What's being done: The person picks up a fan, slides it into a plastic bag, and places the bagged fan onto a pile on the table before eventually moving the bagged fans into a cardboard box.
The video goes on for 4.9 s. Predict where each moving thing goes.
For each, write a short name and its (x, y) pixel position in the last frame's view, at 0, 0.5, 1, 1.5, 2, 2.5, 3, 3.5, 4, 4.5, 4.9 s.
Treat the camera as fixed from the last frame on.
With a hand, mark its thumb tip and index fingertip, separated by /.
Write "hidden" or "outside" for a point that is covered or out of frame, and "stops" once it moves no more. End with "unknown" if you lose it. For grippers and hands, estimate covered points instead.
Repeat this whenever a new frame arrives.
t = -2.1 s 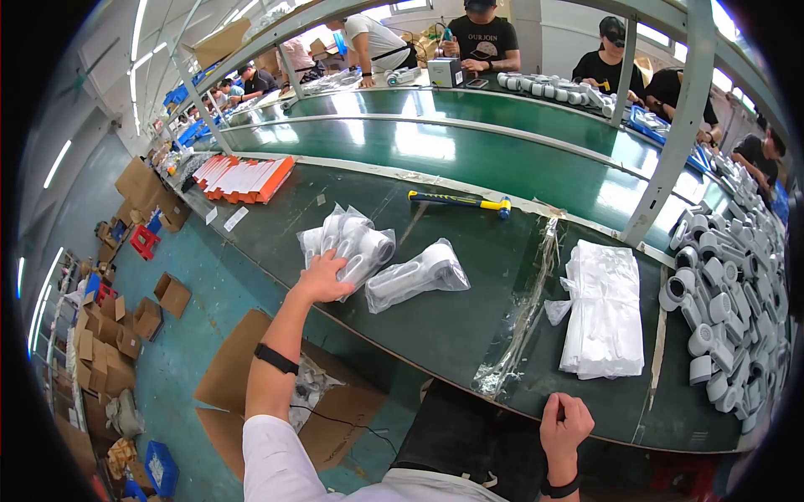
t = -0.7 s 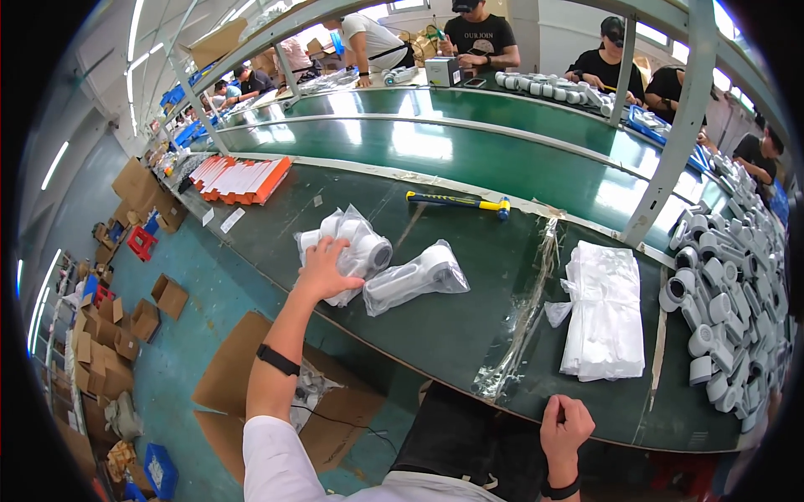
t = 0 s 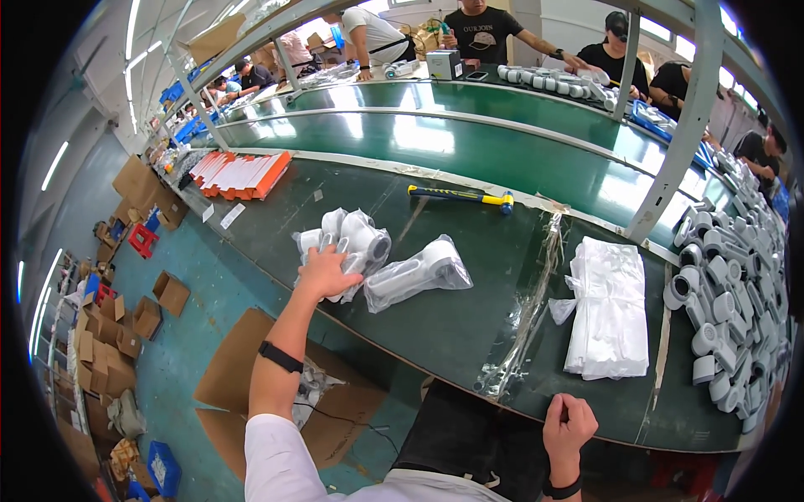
bunch of bagged fans: (342, 248) (343, 249) (341, 243) (263, 239) (245, 360) (293, 366) (289, 362) hidden hidden hidden hidden
single bagged fan: (420, 274) (420, 274) (420, 274) (420, 274) (420, 274) (420, 274) (420, 274) (420, 274) (410, 256) (400, 266) (280, 332)
left hand: (360, 284)/(344, 257) (358, 282)/(343, 259) (353, 277)/(342, 260) (289, 280)/(273, 268) (268, 378)/(254, 375) (312, 374)/(303, 372) (299, 367)/(294, 367) (324, 309)/(318, 284) (389, 280)/(385, 253) (379, 294)/(367, 274) (265, 352)/(251, 337)
right hand: (561, 396)/(562, 400) (560, 396)/(562, 398) (561, 396)/(562, 398) (570, 393)/(571, 394) (578, 388)/(581, 391) (581, 387)/(586, 392) (582, 395)/(581, 400) (552, 396)/(554, 401) (548, 400)/(551, 403) (553, 401)/(555, 405) (568, 399)/(568, 402)

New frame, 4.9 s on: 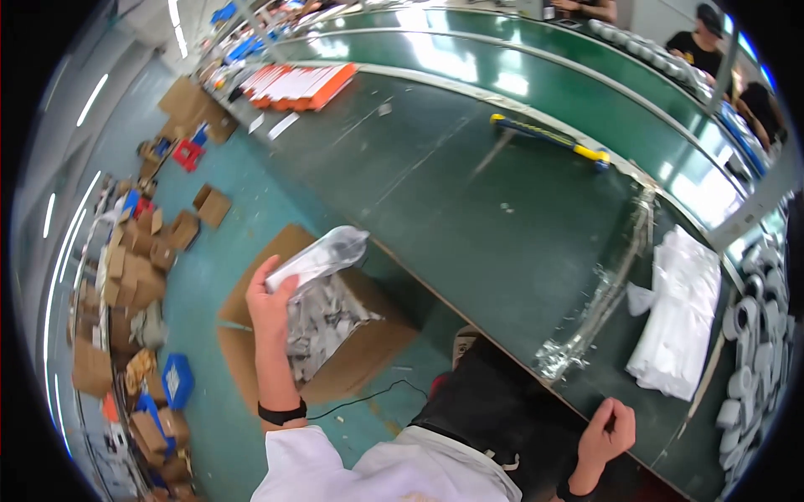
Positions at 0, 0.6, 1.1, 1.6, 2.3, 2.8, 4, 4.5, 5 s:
single bagged fan: (319, 259) (343, 338) (359, 325) hidden hidden hidden hidden hidden hidden
white handheld fan: (742, 397) (742, 397) (742, 397) (742, 397) (742, 397) (742, 397) (748, 409) (670, 448) (690, 397)
left hand: (298, 279)/(285, 260) (328, 341)/(323, 336) (319, 321)/(313, 318) (423, 253)/(427, 243) (487, 276)/(489, 266) (499, 285)/(497, 276) (652, 368)/(655, 360) (651, 367)/(653, 359) (666, 376)/(663, 370)
right hand: (610, 401)/(609, 404) (619, 387)/(621, 394) (622, 395)/(624, 400) (609, 410)/(611, 410) (677, 441)/(678, 444) (671, 451)/(674, 453) (731, 435)/(748, 421) (638, 472)/(658, 445) (663, 394)/(673, 392)

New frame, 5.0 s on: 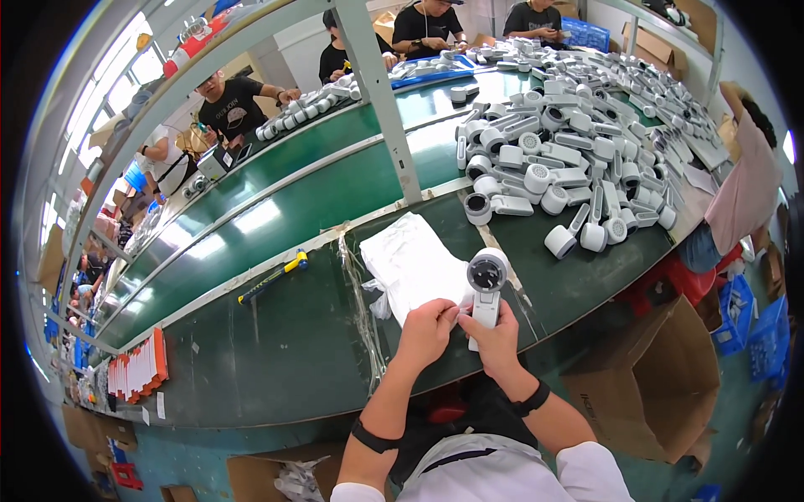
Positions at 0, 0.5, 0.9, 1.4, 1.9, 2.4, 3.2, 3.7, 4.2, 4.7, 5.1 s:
white handheld fan: (486, 291) (488, 285) (488, 284) (499, 282) (501, 340) (470, 321) (471, 303) (361, 331) (286, 327) (255, 330) (257, 339)
clear plastic bag: (442, 291) (442, 292) (444, 293) (448, 298) (456, 293) (444, 296) (471, 297) (359, 327) (288, 327) (255, 330) (257, 339)
left hand: (452, 308)/(450, 306) (452, 309)/(453, 311) (454, 309)/(455, 312) (427, 292)/(434, 293) (452, 288)/(457, 289) (440, 298)/(441, 294) (453, 355)/(455, 347) (361, 321)/(369, 312) (304, 341)/(273, 329) (261, 353)/(246, 345) (320, 327)/(308, 317)
right hand: (462, 318)/(473, 304) (466, 312)/(475, 300) (463, 311)/(471, 299) (475, 310)/(484, 301) (508, 348)/(502, 317) (481, 330)/(478, 304) (477, 307)/(468, 296) (421, 329)/(419, 328) (431, 357)/(433, 357) (434, 359)/(433, 356) (588, 240)/(582, 225)

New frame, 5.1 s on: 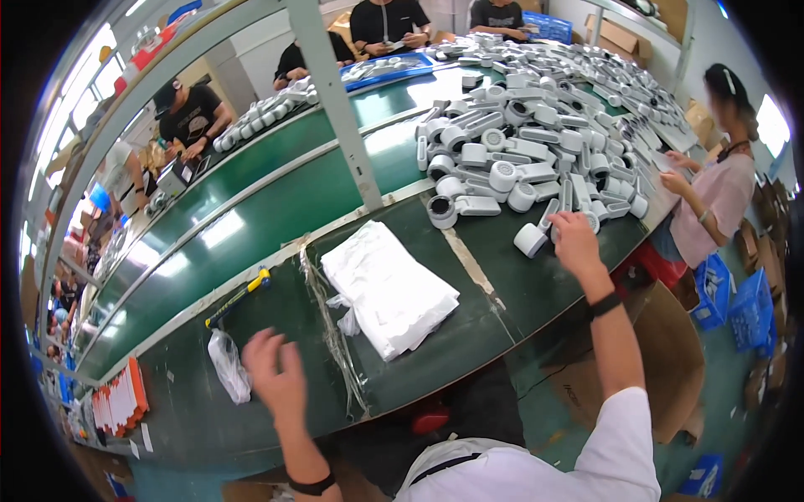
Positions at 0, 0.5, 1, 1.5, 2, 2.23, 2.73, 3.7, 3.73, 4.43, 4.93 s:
white handheld fan: (539, 231) (529, 229) (472, 328) (475, 310) (489, 312) (472, 310) (497, 339) (447, 341) (447, 341) (440, 340) (434, 321)
clear plastic bag: hidden hidden (411, 305) (428, 324) (433, 325) (435, 322) (438, 323) (437, 323) (436, 323) (428, 319) (431, 314)
left hand: (289, 350)/(276, 341) (417, 325)/(414, 320) (403, 307)/(399, 303) (425, 323)/(425, 321) (421, 322)/(423, 321) (424, 322)/(425, 321) (420, 319)/(420, 320) (440, 344)/(440, 340) (438, 345)/(437, 341) (425, 346)/(421, 342) (445, 374)/(446, 371)
right hand: (558, 236)/(550, 222) (540, 229)/(532, 222) (465, 348)/(461, 328) (444, 329)/(457, 312) (461, 324)/(472, 307) (446, 325)/(462, 305) (488, 354)/(490, 336) (444, 347)/(454, 315) (444, 346)/(453, 315) (436, 340)/(439, 318) (434, 327)/(445, 305)

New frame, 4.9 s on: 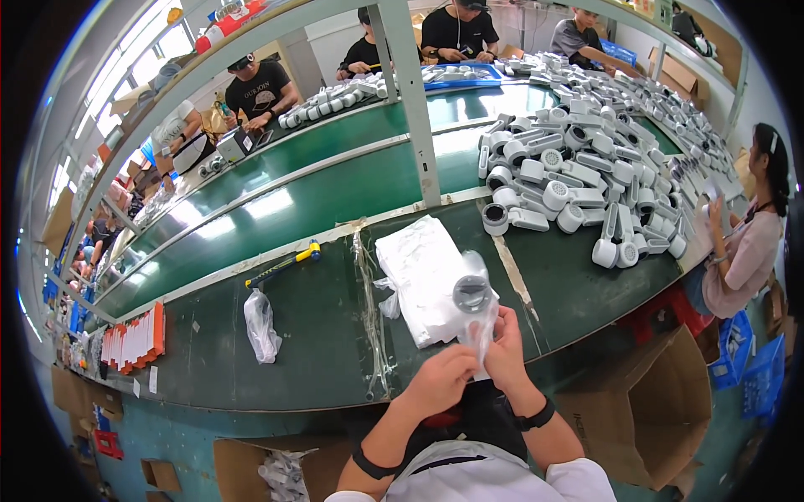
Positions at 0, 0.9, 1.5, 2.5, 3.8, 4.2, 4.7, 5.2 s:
white handheld fan: (475, 316) (402, 320) (282, 321) (273, 332) (279, 330) stops
clear plastic bag: (475, 307) (408, 320) (285, 322) (274, 332) (280, 330) stops
white handheld fan: (513, 218) (513, 218) (513, 218) (513, 218) (548, 258) (547, 288) (560, 298) (513, 313)
left hand: (474, 369)/(476, 366) (404, 328)/(421, 317) (297, 346)/(280, 340) (276, 361)/(260, 358) (454, 329)/(452, 318) (454, 329)/(450, 322) (450, 321)/(447, 318) (461, 317)/(457, 315)
right hand: (472, 323)/(486, 305) (467, 328)/(465, 321) (448, 357)/(451, 357) (441, 362)/(445, 362) (553, 270)/(562, 257) (556, 307)/(556, 284) (549, 314)/(547, 310) (474, 338)/(497, 323)

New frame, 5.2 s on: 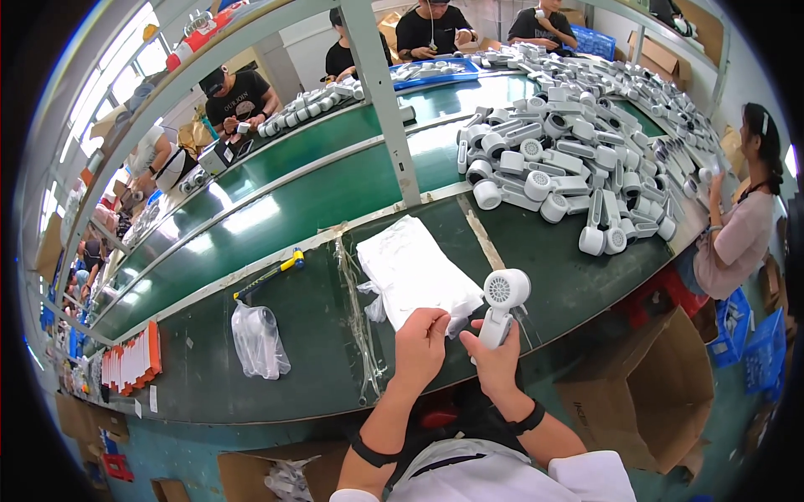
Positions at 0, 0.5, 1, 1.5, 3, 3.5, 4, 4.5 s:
white handheld fan: (500, 309) (504, 300) (479, 367) (470, 346) (457, 324) (460, 323) (435, 326) (386, 321)
clear plastic bag: (440, 306) (449, 318) (459, 320) (453, 321) (455, 312) (460, 317) (441, 330) (390, 321)
left hand: (446, 317)/(442, 314) (426, 314)/(431, 314) (443, 318)/(443, 317) (444, 332)/(443, 329) (474, 371)/(472, 359) (476, 380)/(477, 374) (435, 342)/(434, 323) (394, 331)/(388, 311)
right hand: (462, 337)/(485, 319) (480, 323)/(496, 309) (490, 381)/(491, 338) (472, 360)/(475, 325) (467, 341)/(468, 314) (463, 340)/(481, 303) (461, 332)/(449, 314) (450, 339)/(449, 333)

